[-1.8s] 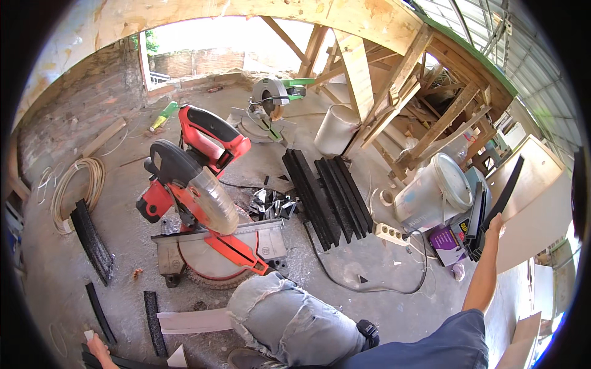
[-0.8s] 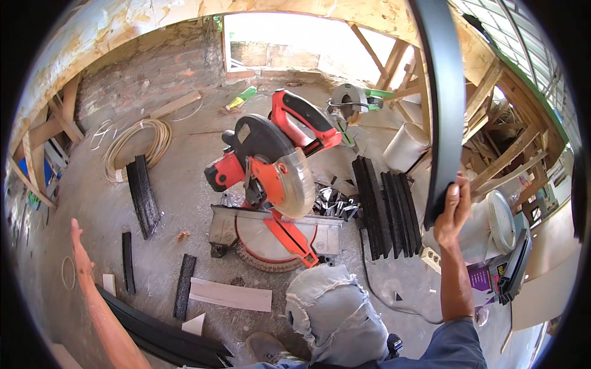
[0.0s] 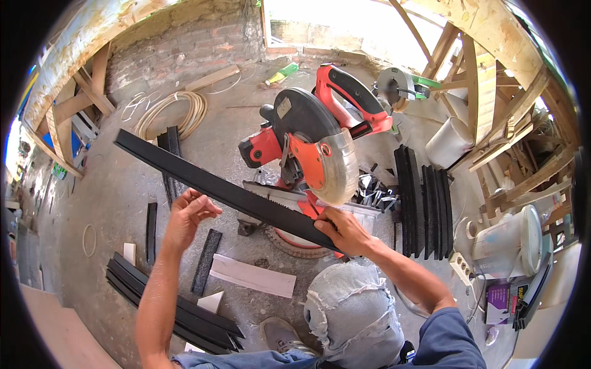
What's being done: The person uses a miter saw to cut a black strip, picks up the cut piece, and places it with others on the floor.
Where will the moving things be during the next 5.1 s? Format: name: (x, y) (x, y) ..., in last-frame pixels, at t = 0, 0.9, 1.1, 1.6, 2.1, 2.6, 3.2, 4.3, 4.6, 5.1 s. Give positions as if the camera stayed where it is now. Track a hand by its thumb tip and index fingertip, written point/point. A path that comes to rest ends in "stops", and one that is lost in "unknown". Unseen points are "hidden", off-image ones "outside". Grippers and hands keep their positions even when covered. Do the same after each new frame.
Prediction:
long black strip: (226, 193) (244, 201) (244, 197) (244, 199) (247, 200) (247, 200) (248, 197) (240, 193) stops
red and black miter saw: (311, 138) (311, 138) (311, 138) (311, 138) (311, 138) (311, 138) (311, 138) (320, 139) (327, 173) (332, 184)
left hand: (203, 197)/(207, 197) (213, 191)/(214, 195) (213, 188)/(215, 192) (212, 192)/(214, 196) (222, 195)/(222, 198) (210, 192)/(198, 198) (287, 188)/(283, 187) (292, 183)/(283, 180) stops
right hand: (318, 226)/(321, 221) (319, 230)/(329, 216) (320, 227)/(328, 221) (319, 226)/(323, 221) (319, 226)/(324, 222) (318, 224)/(323, 221) (320, 228)/(322, 219) (337, 83)/(338, 64) (387, 137)/(391, 113) (397, 180)/(409, 153)

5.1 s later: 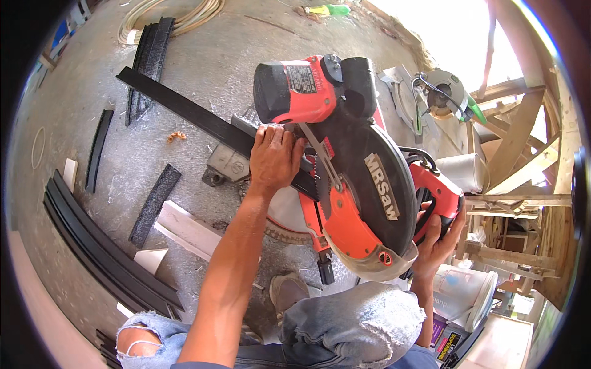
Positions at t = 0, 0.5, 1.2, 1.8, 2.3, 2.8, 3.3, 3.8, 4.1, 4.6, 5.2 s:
left hand: (301, 141)/(291, 136) (300, 142)/(291, 133) (300, 143)/(291, 134) (299, 143)/(293, 134) (299, 142)/(293, 134) (298, 143)/(292, 134) (296, 142)/(291, 135) (291, 140)/(283, 137) stops
right hand: (438, 215)/(461, 192) (438, 213)/(461, 191) (439, 212)/(460, 190) (439, 212)/(459, 190) (439, 211)/(459, 189) (438, 213)/(457, 191) (436, 213)/(455, 192) (437, 216)/(453, 197) (439, 217)/(452, 199) (460, 198)/(438, 174) (470, 195)/(435, 173)

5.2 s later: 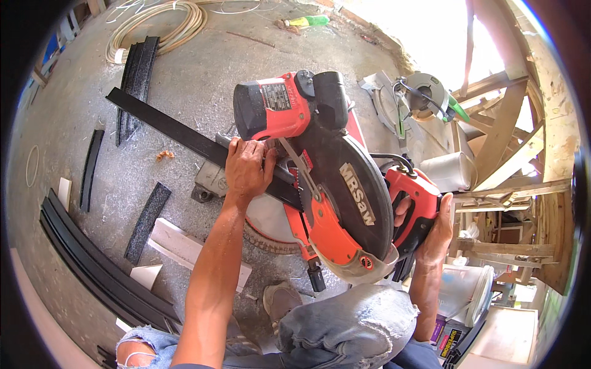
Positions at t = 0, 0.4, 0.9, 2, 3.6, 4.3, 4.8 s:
right hand: (452, 194)/(416, 176) (447, 207)/(421, 179) (448, 198)/(418, 170) (450, 186)/(420, 164) (452, 187)/(419, 191) (453, 187)/(418, 193) unknown

